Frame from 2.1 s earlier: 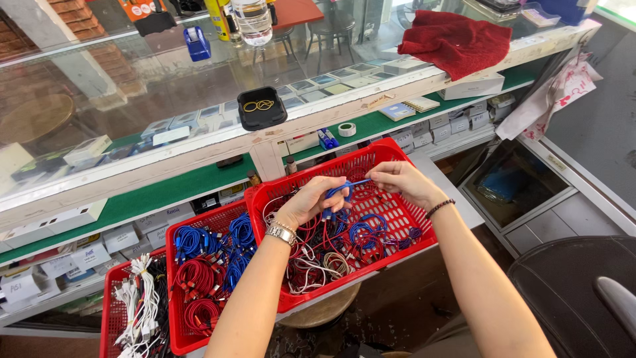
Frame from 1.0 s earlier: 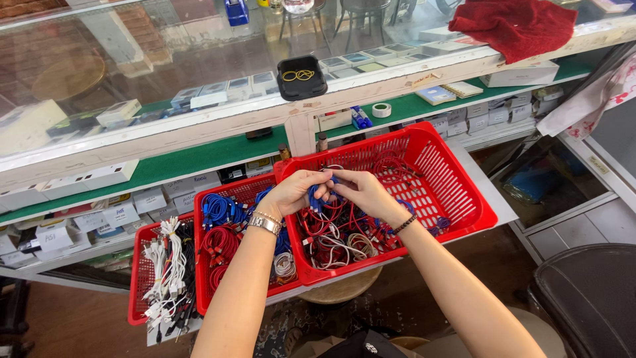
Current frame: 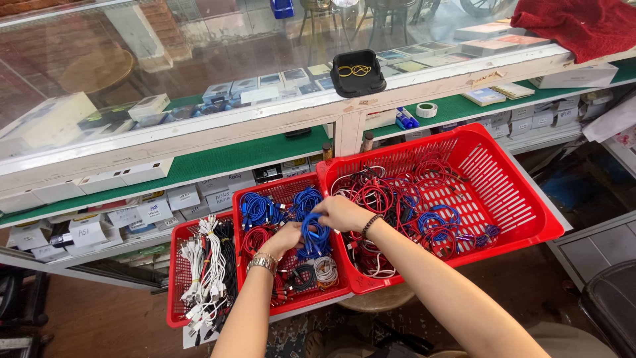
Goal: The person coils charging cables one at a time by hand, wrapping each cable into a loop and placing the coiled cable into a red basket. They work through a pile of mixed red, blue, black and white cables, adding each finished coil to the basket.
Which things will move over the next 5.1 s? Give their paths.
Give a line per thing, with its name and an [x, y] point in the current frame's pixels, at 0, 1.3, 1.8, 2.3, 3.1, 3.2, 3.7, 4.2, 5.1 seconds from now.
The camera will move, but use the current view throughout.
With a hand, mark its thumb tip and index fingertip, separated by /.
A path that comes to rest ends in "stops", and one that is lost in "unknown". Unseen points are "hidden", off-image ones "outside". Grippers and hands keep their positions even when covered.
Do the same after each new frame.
red charging cable: hidden hidden hidden [411, 176] [451, 171] [460, 165] [436, 154] [434, 149] [424, 156]
left hand: [310, 225]/[319, 231] [310, 199]/[301, 200] [397, 188]/[390, 191] [375, 170]/[374, 168] [429, 218]/[417, 208] [446, 212]/[437, 195] [424, 149]/[428, 163] [295, 145]/[309, 149] [403, 169]/[408, 186]
right hand: [319, 223]/[312, 217] [375, 170]/[376, 167] [410, 215]/[410, 216] [413, 155]/[407, 162] [473, 148]/[461, 147] [471, 141]/[460, 142] [453, 152]/[441, 166] [553, 140]/[550, 149] [464, 131]/[459, 131]

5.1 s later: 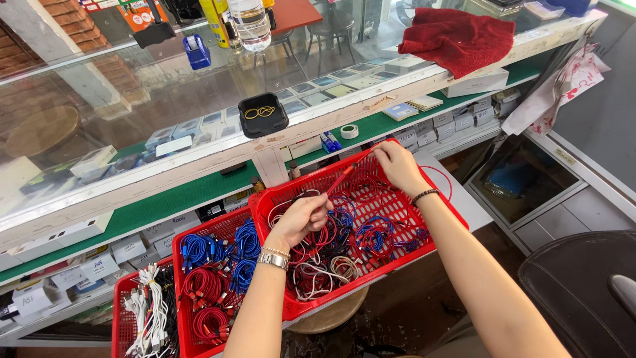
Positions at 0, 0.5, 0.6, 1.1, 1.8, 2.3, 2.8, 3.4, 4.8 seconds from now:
red charging cable: [343, 177] [317, 171] [312, 180] [364, 181] [353, 170] [389, 169] [352, 175] [340, 194] [330, 180]
left hand: [323, 193]/[330, 208] [320, 153]/[328, 156] [315, 165]/[319, 170] [347, 163]/[358, 171] [322, 183]/[315, 181] [295, 197]/[287, 206] [315, 181]/[308, 198] [336, 186]/[330, 198] [331, 168]/[337, 175]
right hand: [376, 150]/[374, 149] [320, 224]/[315, 232] [320, 229]/[318, 236] [367, 186]/[358, 182] [401, 165]/[397, 175] [476, 147]/[474, 155] [469, 152]/[472, 148] [363, 192]/[359, 190] [334, 229]/[328, 229]

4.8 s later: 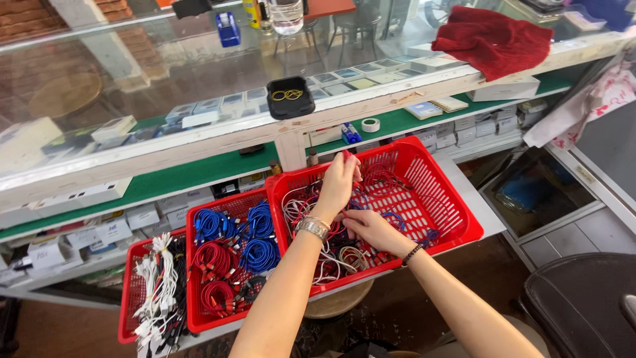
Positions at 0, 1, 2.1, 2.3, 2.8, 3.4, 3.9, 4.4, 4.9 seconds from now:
red charging cable: [350, 169] [314, 211] [212, 252] [210, 251] [218, 255] [211, 254] stops
red charging cable: [384, 235] [384, 235] [384, 235] [384, 235] [384, 235] [380, 229] [374, 192] [359, 174] [372, 184]
left hand: [351, 158]/[355, 166] [306, 187]/[310, 196] [207, 252]/[206, 239] [208, 249]/[203, 237] [210, 237]/[208, 231] [339, 205]/[340, 205] [365, 197]/[358, 183] [339, 166]/[342, 157] [367, 181]/[362, 172]
right hand: [347, 219]/[340, 219] [325, 207]/[320, 198] [218, 245]/[227, 234] [216, 242]/[224, 237] [228, 240]/[230, 226] [386, 216]/[384, 215] [383, 190]/[379, 188] [418, 181]/[417, 184] [380, 187]/[375, 185]

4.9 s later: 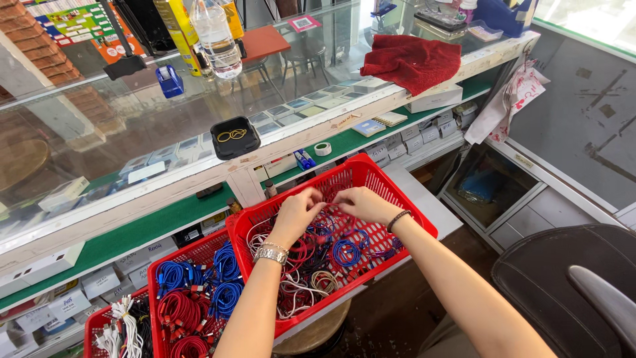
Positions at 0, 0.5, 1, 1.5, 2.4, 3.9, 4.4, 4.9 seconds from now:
red charging cable: [327, 206] [316, 189] [356, 172] [308, 197] [307, 187] [324, 209] [315, 203] [294, 183]
left hand: [324, 203]/[319, 195] [268, 188]/[271, 194] [226, 203]/[228, 208] [304, 196]/[306, 200] [302, 161]/[313, 168] [328, 199]/[330, 222] [321, 192]/[320, 205] [308, 183]/[306, 187]
right hand: [339, 206]/[335, 205] [363, 193]/[363, 208] [465, 133]/[480, 143] [316, 199]/[312, 198] [315, 249]/[313, 253] [353, 193]/[348, 193] [342, 205]/[337, 206] [316, 236]/[309, 234]

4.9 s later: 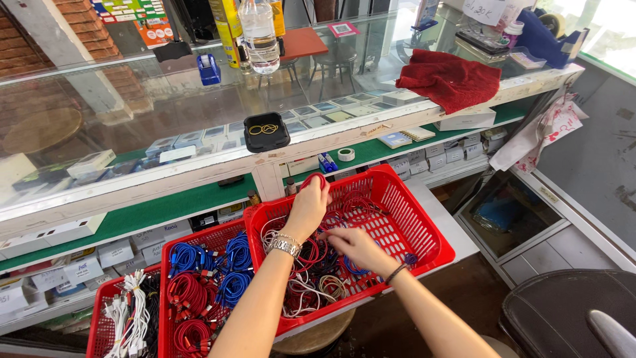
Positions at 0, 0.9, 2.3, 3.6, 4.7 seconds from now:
red charging cable: [316, 184] [324, 210] [187, 329] stops
red charging cable: [308, 252] [308, 252] [308, 252] [308, 252] [314, 191]
left hand: [329, 186]/[326, 190] [328, 194]/[321, 220] [185, 324]/[178, 333] [282, 247]/[276, 247] [323, 190]/[322, 195]
right hand: [330, 239]/[323, 237] [329, 217]/[329, 210] [199, 311]/[199, 305] [325, 242]/[324, 238] [337, 202]/[331, 187]

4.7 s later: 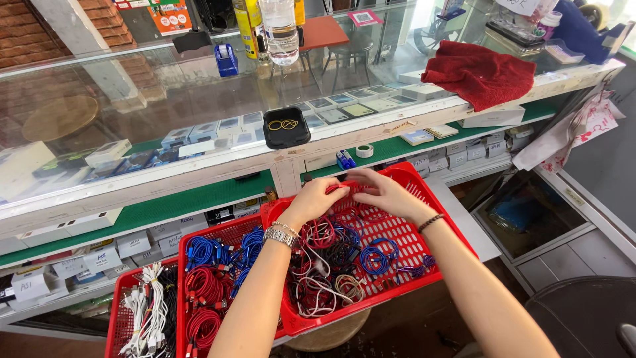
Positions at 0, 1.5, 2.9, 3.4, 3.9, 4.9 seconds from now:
red charging cable: [335, 191] [320, 221] [367, 181] [351, 212] [370, 213] [359, 208]
left hand: [343, 189]/[341, 193] [285, 213]/[292, 227] [254, 206]/[260, 206] [345, 209]/[348, 211] [365, 212]/[364, 213] [353, 203]/[364, 205]
right hand: [357, 201]/[350, 186] [356, 206]/[352, 212] [468, 161]/[476, 173] [355, 211]/[348, 216] [381, 218]/[375, 212] [385, 232]/[386, 226]

